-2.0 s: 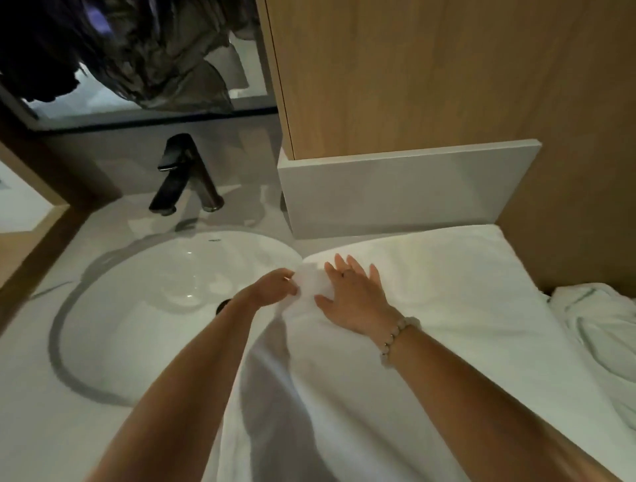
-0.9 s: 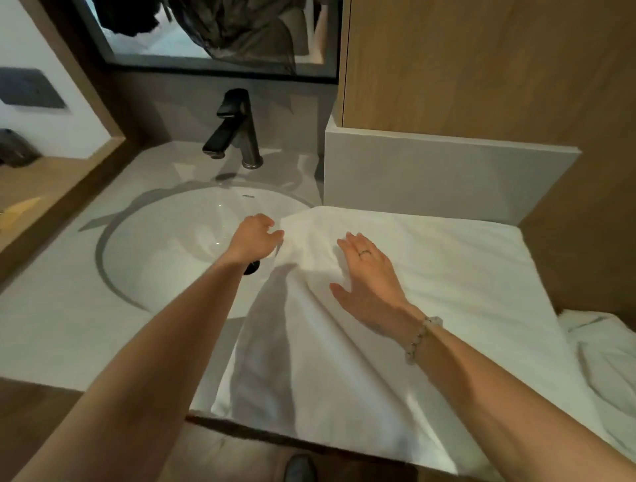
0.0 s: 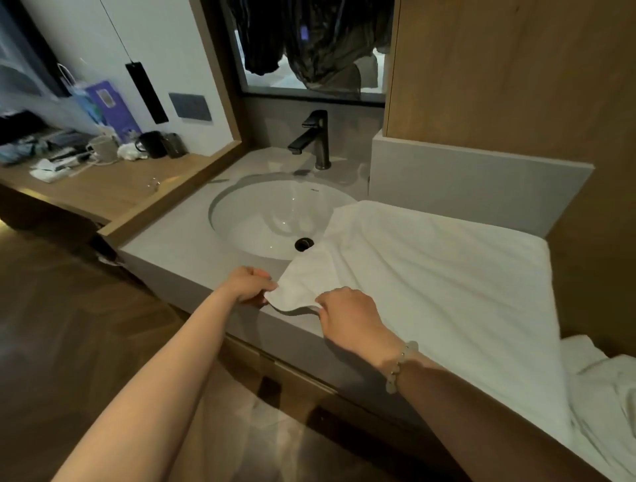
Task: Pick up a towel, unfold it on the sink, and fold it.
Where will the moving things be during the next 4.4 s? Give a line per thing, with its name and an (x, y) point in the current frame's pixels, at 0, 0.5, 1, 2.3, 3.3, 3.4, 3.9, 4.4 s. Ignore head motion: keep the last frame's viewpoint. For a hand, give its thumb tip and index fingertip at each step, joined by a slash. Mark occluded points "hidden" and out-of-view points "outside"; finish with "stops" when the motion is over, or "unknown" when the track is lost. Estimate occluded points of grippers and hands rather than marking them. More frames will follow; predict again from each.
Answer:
white towel: (427, 293) (461, 270) (440, 255) (426, 252) (418, 251) (416, 250) (406, 252) (387, 262)
left hand: (275, 286)/(273, 285) (312, 247)/(315, 246) (324, 222)/(324, 225) (324, 202)/(332, 203) (330, 200)/(330, 197) (329, 199)/(325, 200) (316, 239)/(318, 231) (293, 246)/(288, 258)
right hand: (325, 302)/(324, 311) (382, 228)/(373, 241) (389, 202)/(384, 213) (338, 206)/(338, 208) (338, 191)/(333, 191) (338, 188)/(333, 190) (342, 173)/(339, 175) (322, 201)/(322, 207)

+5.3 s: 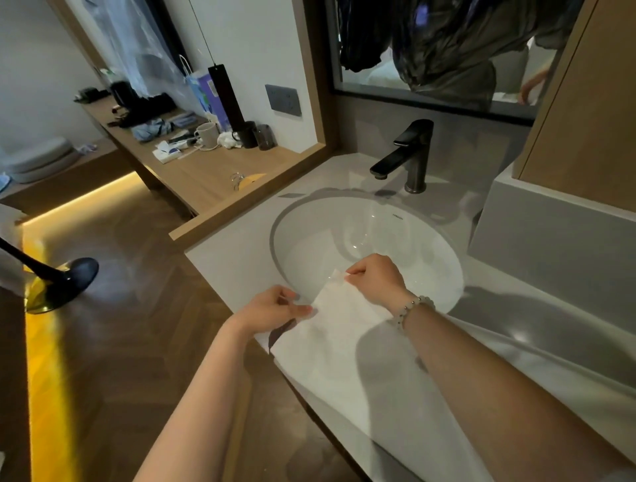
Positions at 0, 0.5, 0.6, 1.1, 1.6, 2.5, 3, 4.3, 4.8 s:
white towel: (427, 398) (493, 416) (496, 420) (489, 414) (503, 427) (503, 421) (505, 428) (527, 422) (508, 406)
left hand: (312, 306)/(298, 297) (342, 277)/(336, 291) (342, 277)/(338, 290) (337, 280)/(332, 295) (417, 317)/(418, 284) (433, 314)/(426, 321) (494, 349)/(506, 332) (529, 324)/(522, 329) outside/(592, 440)
right hand: (349, 273)/(345, 275) (405, 315)/(405, 304) (414, 319)/(412, 312) (435, 311)/(436, 313) (424, 315)/(431, 310) (519, 325)/(512, 327) (508, 346)/(517, 341) (606, 367)/(627, 393) (602, 366)/(608, 385)

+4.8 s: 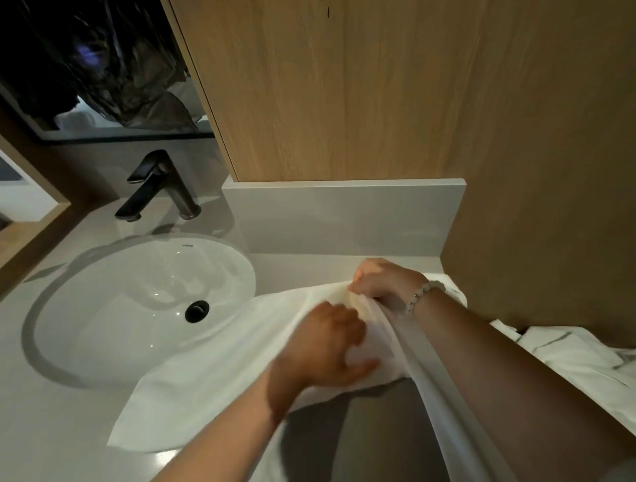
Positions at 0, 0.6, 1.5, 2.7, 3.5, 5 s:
white towel: (318, 353) (326, 335) (348, 356) (363, 348) (355, 362) (351, 329)
left hand: (376, 353)/(354, 341) (358, 395)/(340, 402) (364, 307)/(366, 300) (366, 259)/(374, 266) (430, 424)/(434, 399) (457, 262)/(452, 271)
right hand: (352, 286)/(360, 296) (356, 278)/(367, 284) (387, 342)/(403, 335) (447, 274)/(443, 282) (470, 380)/(471, 364) (493, 287)/(487, 288)

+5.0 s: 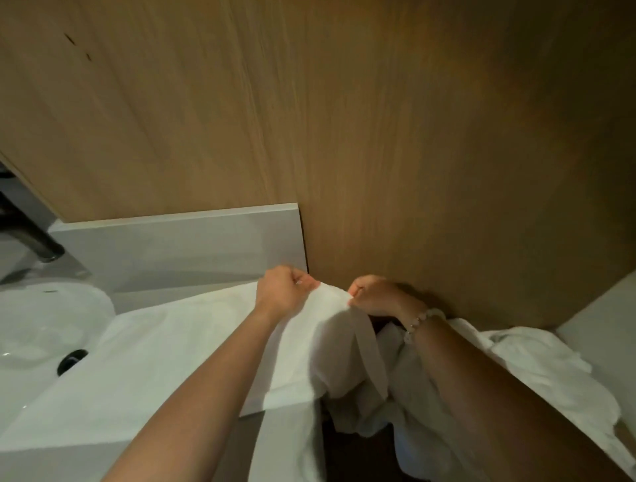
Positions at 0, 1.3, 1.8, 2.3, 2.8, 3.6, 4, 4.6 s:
white towel: (209, 363) (215, 356) (207, 352) (193, 364) (196, 364) (198, 360) (192, 358) (152, 361)
left hand: (315, 280)/(312, 289) (224, 279)/(215, 290) (215, 282)/(208, 296) (206, 289)/(197, 304) (212, 294)/(209, 296) (210, 285)/(197, 291) (166, 289)/(167, 298) (129, 301)/(92, 313)
right hand: (350, 299)/(348, 300) (324, 270)/(320, 276) (294, 276)/(290, 277) (224, 340)/(235, 319) (265, 287)/(267, 277) (260, 312)/(259, 296) (191, 345)/(215, 316) (119, 331)/(182, 289)

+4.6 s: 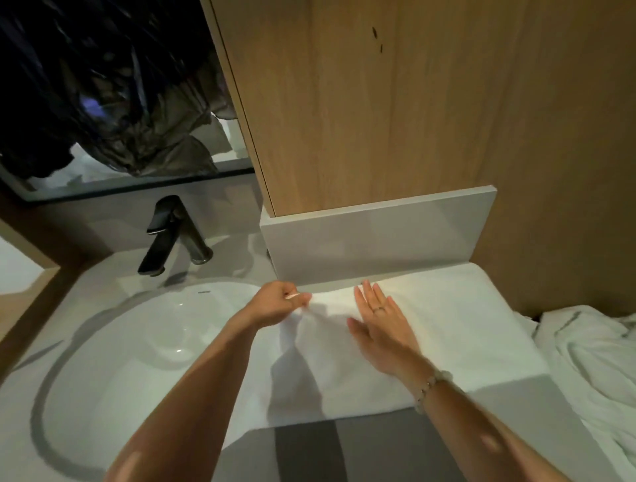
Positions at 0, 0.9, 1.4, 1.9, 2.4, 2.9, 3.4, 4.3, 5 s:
white towel: (358, 348) (375, 348) (366, 348) (352, 347) (344, 348) (368, 352) (382, 348) (405, 344) (427, 347)
left hand: (311, 294)/(287, 305) (264, 307)/(244, 325) (227, 320)/(226, 327) (220, 353)/(223, 360) (181, 380)/(173, 405) (151, 392)/(152, 408) (324, 283)/(319, 279) (528, 299)/(466, 271) (498, 256)/(478, 254)
right hand: (349, 316)/(359, 280) (307, 299)/(315, 302) (262, 304)/(264, 297) (220, 307)/(223, 315) (230, 314)/(225, 295) (257, 346)/(254, 313) (367, 288)/(363, 266) (481, 288)/(468, 264) (523, 276)/(517, 270)

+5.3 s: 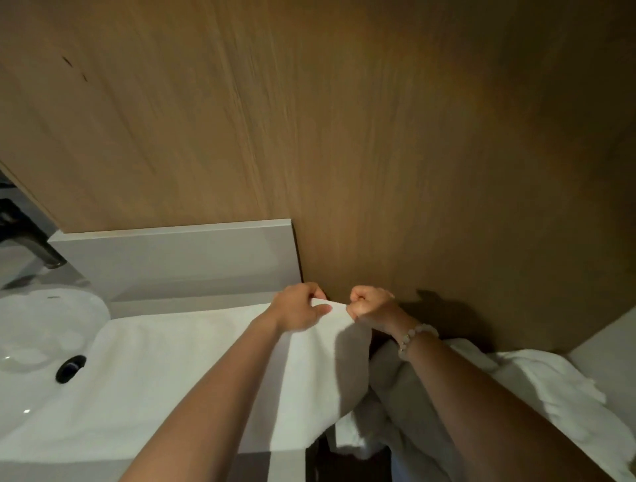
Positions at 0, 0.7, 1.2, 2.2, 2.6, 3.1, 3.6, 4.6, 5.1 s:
white towel: (199, 383) (192, 380) (191, 379) (217, 380) (223, 381) (229, 376) (231, 374) (209, 379) (197, 373)
left hand: (329, 305)/(324, 306) (323, 321)/(333, 315) (309, 317)/(329, 321) (346, 309)/(339, 309) (368, 308)/(349, 326) (381, 302)/(373, 292) (376, 290)/(370, 278) (269, 324)/(254, 298) (367, 308)/(359, 280)
right hand: (351, 311)/(356, 313) (348, 325)/(335, 322) (356, 298)/(341, 302) (374, 319)/(366, 322) (380, 335)/(363, 319) (378, 339)/(384, 357) (392, 382)/(394, 385) (356, 323)/(374, 315) (385, 324)/(396, 310)

